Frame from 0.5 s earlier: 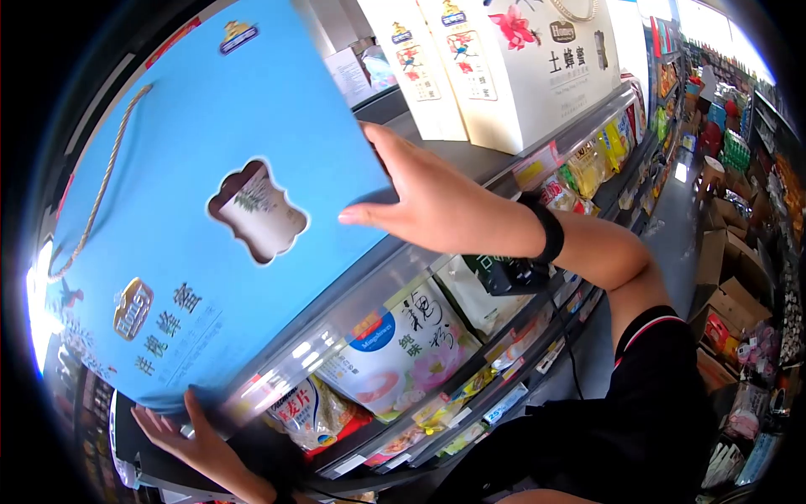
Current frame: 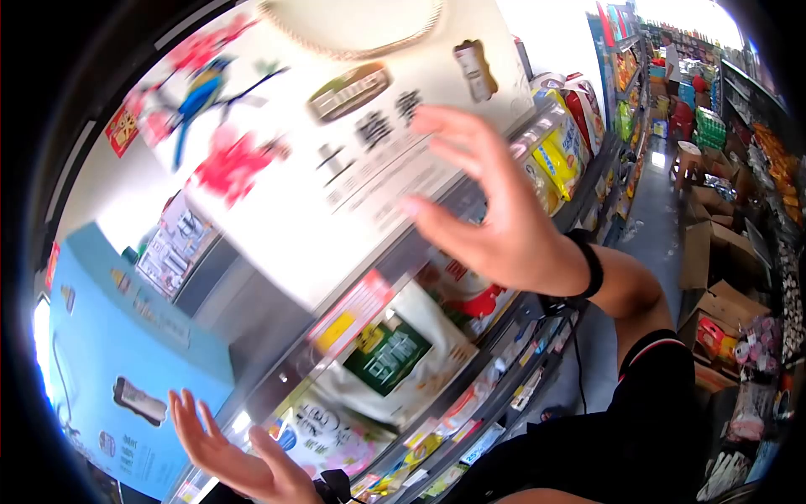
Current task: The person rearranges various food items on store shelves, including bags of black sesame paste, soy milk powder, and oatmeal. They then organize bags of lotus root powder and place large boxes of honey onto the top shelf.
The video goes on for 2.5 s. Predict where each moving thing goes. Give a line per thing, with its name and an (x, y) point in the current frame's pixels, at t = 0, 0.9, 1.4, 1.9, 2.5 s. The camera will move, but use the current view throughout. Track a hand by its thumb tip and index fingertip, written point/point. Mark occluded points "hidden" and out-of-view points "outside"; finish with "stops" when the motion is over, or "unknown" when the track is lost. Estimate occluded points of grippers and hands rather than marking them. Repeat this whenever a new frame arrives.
cream honey gift box with rope handle: (353, 136) (362, 110) (325, 122) (315, 136) (315, 136)
left hand: (244, 421)/(177, 404) (293, 256)/(243, 268) (260, 275)/(208, 269) unknown
right hand: (412, 207)/(423, 111) (522, 80)/(480, 68) (509, 86)/(484, 73) unknown

